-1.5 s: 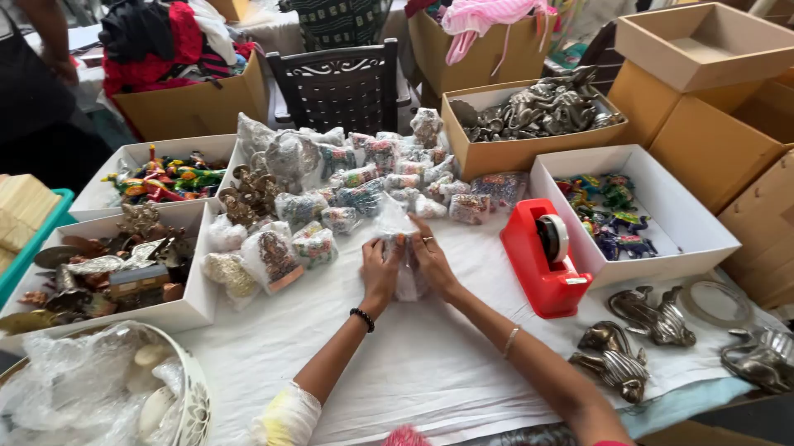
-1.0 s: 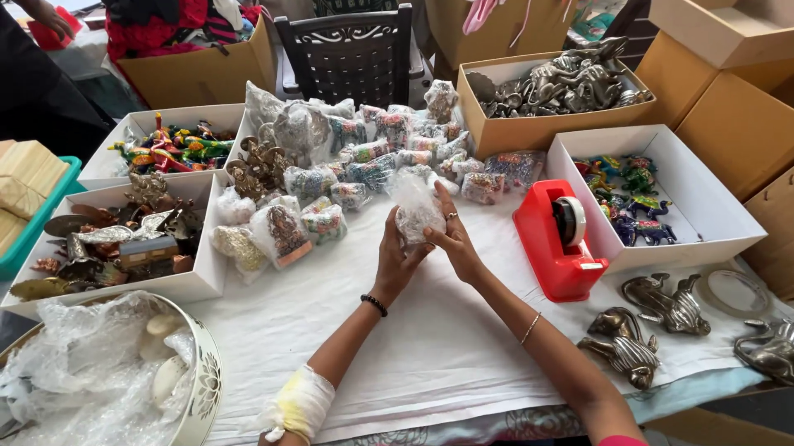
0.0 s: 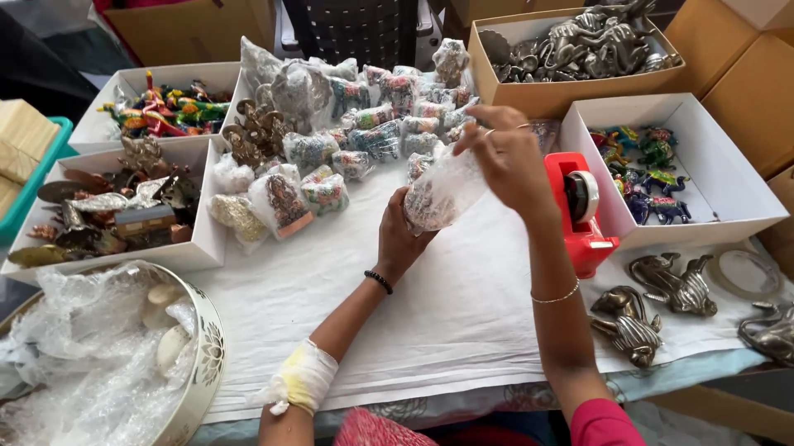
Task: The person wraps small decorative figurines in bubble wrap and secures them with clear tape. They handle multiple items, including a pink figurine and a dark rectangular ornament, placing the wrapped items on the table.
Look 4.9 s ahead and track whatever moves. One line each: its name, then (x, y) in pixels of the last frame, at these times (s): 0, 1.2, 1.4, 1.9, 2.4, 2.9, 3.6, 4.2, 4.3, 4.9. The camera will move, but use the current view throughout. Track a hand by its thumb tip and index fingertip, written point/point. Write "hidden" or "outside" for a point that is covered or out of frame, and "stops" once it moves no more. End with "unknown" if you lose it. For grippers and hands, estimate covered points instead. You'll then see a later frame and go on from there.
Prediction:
pink figurine in bubble wrap: (434, 198) (421, 188) (424, 186) (421, 192) (428, 202) (430, 206) (428, 212) (427, 213) (427, 212) (405, 213)
left hand: (442, 223)/(407, 187) (418, 160)/(418, 143) (423, 162)/(422, 144) (414, 151)/(417, 146) (427, 177)/(435, 159) (422, 181)/(427, 158) (414, 190)/(426, 150) (422, 206)/(422, 166) (420, 205)/(407, 163) (399, 222)/(407, 217)
right hand: (469, 131)/(463, 153) (428, 172)/(426, 140) (432, 165)/(432, 138) (427, 164)/(431, 158) (430, 173)/(437, 140) (432, 175)/(424, 171) (432, 200)/(427, 195) (426, 213)/(431, 177) (420, 211)/(429, 180) (406, 258)/(401, 251)

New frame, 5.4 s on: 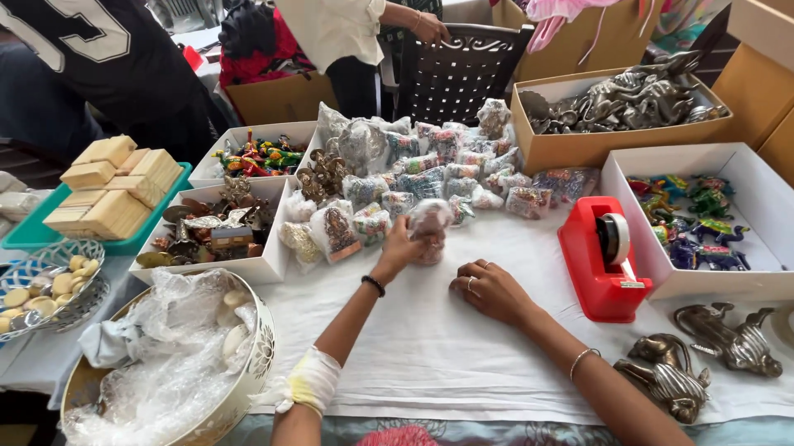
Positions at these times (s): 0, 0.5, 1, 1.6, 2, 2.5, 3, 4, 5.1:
pink figurine in bubble wrap: (428, 232) (427, 237) (426, 241) (429, 249) (422, 254) (420, 247) stops
strip of clear tape: hidden hidden hidden hidden hidden hidden (626, 275) (646, 320) (638, 333)
left hand: (437, 241)/(413, 219) (412, 179)/(438, 191) (403, 177)/(431, 214) (430, 239)/(438, 217) (411, 248)/(426, 229) (439, 162)/(436, 148) (619, 299)/(602, 244) (616, 287)/(632, 311) (639, 302)/(634, 318)
right hand: (462, 293)/(453, 287) (465, 292)/(457, 285) (465, 293)/(457, 287) (468, 294)/(460, 287) (468, 293)/(461, 289) (653, 251)/(650, 247) (629, 273)/(632, 279) (666, 343)/(654, 348) (641, 356)/(650, 354)

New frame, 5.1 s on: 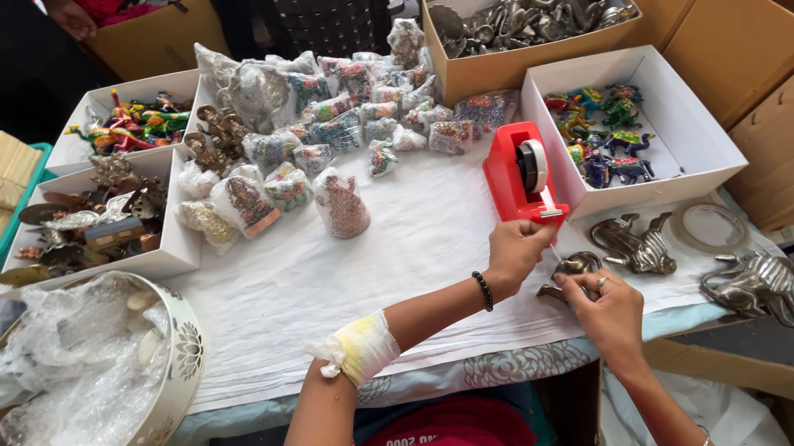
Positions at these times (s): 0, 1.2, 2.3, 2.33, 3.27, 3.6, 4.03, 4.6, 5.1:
strip of clear tape: (556, 256) (326, 194) (328, 189) (328, 188) (330, 180) (328, 174) (336, 175) (331, 167) (329, 166)
left hand: (555, 227)/(552, 242) (300, 195)/(303, 188) (303, 200)/(304, 192) (303, 201)/(301, 190) (307, 194)/(306, 189) (312, 193)/(313, 187) (318, 184)/(319, 180) (308, 189)/(310, 186) (318, 175)/(320, 172)
right hand: (558, 280)/(566, 276) (348, 200)/(349, 190) (348, 182)/(347, 170) (349, 181)/(348, 170) (352, 167)/(351, 159) (352, 169)/(350, 167) (351, 162)/(347, 161) (359, 161)/(347, 155) (340, 159)/(334, 156)

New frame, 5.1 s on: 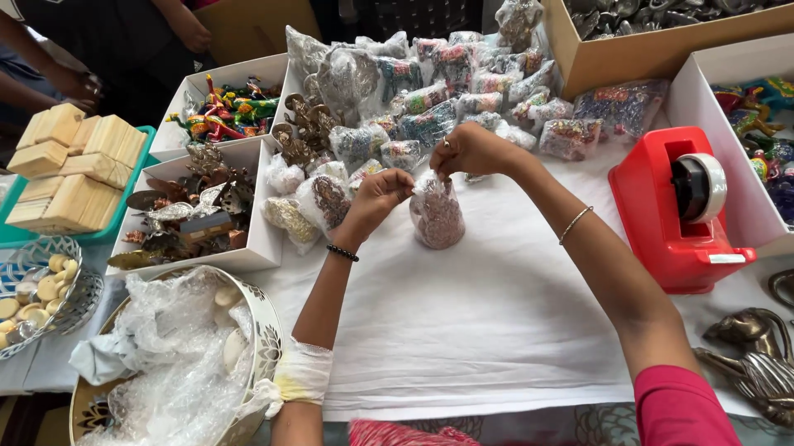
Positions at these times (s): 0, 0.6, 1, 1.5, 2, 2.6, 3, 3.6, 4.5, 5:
pink figurine in bubble wrap: (437, 211) (450, 222) (445, 222) (443, 215) (478, 243) (498, 223) stops
strip of clear tape: hidden hidden hidden hidden hidden (715, 247) (721, 300) (740, 334) (731, 349) (731, 350)
left hand: (411, 189)/(413, 186) (431, 208)/(408, 165) (427, 216)/(431, 168) (473, 208)/(404, 164) (482, 251)/(509, 199) (540, 264)/(543, 255) (660, 318)/(654, 318) (718, 280)/(732, 299) (721, 281)/(720, 290) (720, 285)/(720, 293)
right hand: (438, 174)/(431, 171) (427, 184)/(407, 157) (439, 147)/(442, 142) (518, 205)/(519, 197) (729, 251)/(718, 245) (733, 248)/(724, 252) (756, 355)/(745, 352) (769, 392)/(754, 394) (748, 412)/(747, 421) (748, 412)/(754, 426)

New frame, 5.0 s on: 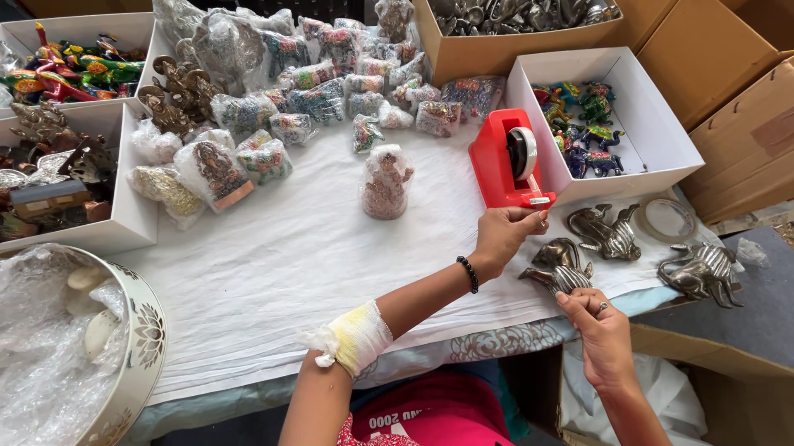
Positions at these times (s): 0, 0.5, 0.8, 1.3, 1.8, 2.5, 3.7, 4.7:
strip of clear tape: (552, 260) (552, 264) (548, 272) (430, 224) (379, 200) (387, 200) hidden hidden
left hand: (543, 214)/(543, 221) (543, 222)/(542, 226) (531, 239)/(532, 237) (387, 203)/(394, 198) (347, 194)/(348, 184) (352, 196)/(351, 195) (362, 170)/(349, 145) (392, 209)/(355, 155)
right hand: (564, 301)/(567, 310) (565, 303)/(569, 313) (569, 311)/(574, 321) (464, 240)/(471, 235) (412, 208)/(416, 204) (422, 202)/(430, 192) (407, 137)/(393, 114) (445, 148)/(403, 144)

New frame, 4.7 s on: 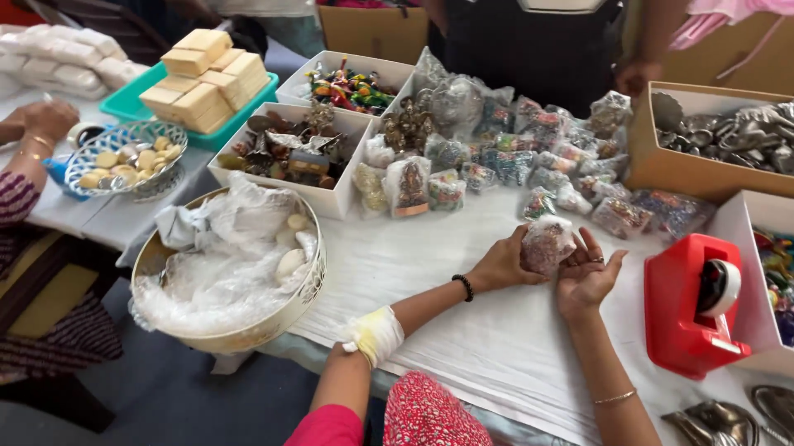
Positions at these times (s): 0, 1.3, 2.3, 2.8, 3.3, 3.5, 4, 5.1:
pink figurine in bubble wrap: (546, 245) (353, 222) stops
wrapped dark ornament with rectangular copper base: (408, 187) (412, 187) (518, 280) stops
strip of clear tape: hidden hidden (733, 340) (717, 407) (718, 414) (720, 415) (700, 432) (523, 259)
left hand: (549, 283)/(534, 222) (418, 176)/(407, 147) (582, 257)/(581, 251) (693, 379)/(697, 402) (731, 373)/(739, 392) (733, 378)/(737, 394) (708, 405)/(692, 402) (505, 247)/(505, 231)
right hand: (626, 251)/(581, 231) (591, 238)/(562, 235) (749, 336)/(740, 347) (747, 439)/(723, 438) (725, 444)/(707, 444) (719, 440)/(711, 438) (701, 445)/(703, 445) (540, 266)/(546, 284)

